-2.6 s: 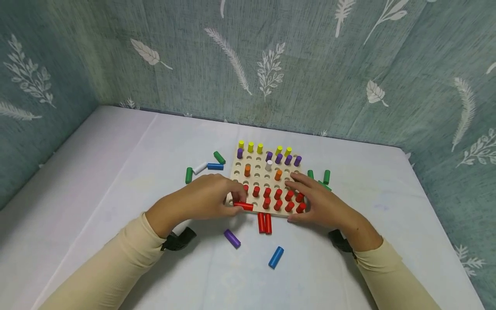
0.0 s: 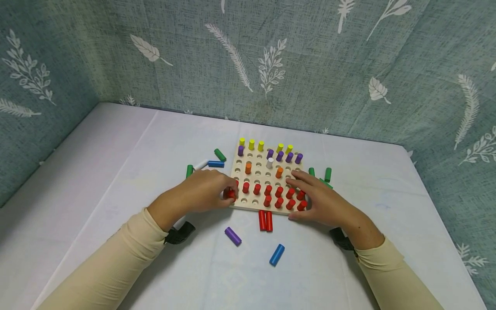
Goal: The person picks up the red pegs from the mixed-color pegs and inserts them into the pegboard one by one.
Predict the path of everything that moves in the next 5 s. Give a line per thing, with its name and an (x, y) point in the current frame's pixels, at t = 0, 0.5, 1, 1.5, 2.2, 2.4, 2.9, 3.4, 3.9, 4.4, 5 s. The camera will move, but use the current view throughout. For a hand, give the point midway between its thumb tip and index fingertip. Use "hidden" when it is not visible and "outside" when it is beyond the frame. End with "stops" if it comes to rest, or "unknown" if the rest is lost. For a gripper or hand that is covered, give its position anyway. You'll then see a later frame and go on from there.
red wooden peg: (263, 221) (263, 221) (263, 221) (263, 221) (263, 221) (263, 221) (263, 222) (260, 221) (259, 223) (258, 218) (255, 207)
left hand: (228, 200) (232, 199) (240, 201) (250, 213) (252, 216) (253, 219) (254, 221) (252, 219) (249, 221) (246, 218) (243, 207)

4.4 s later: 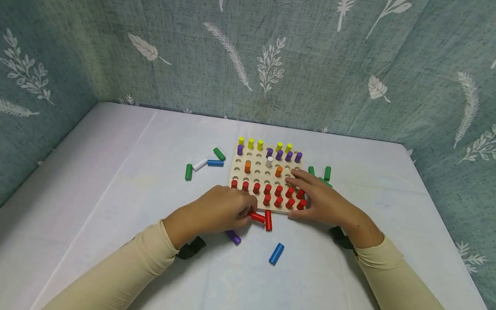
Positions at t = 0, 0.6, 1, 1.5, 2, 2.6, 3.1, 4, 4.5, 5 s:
red wooden peg: (257, 217) (254, 207) (252, 203) (251, 201) (251, 199) (252, 198) stops
left hand: (245, 217) (242, 206) (240, 203) (243, 202) (245, 201) (247, 200) stops

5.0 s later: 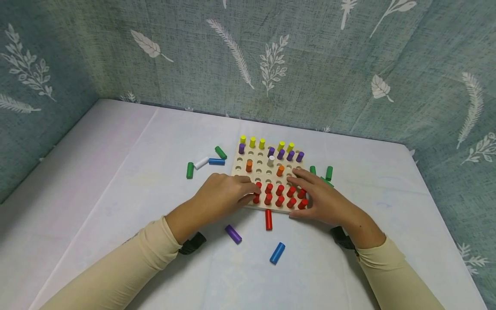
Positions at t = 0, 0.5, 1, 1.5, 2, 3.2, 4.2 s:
red wooden peg: (269, 220) (269, 220) (269, 220) (269, 220) (269, 221) (259, 224) (258, 208)
left hand: (250, 196) (252, 198) (257, 210) (259, 218) (257, 221) (254, 225) (251, 211)

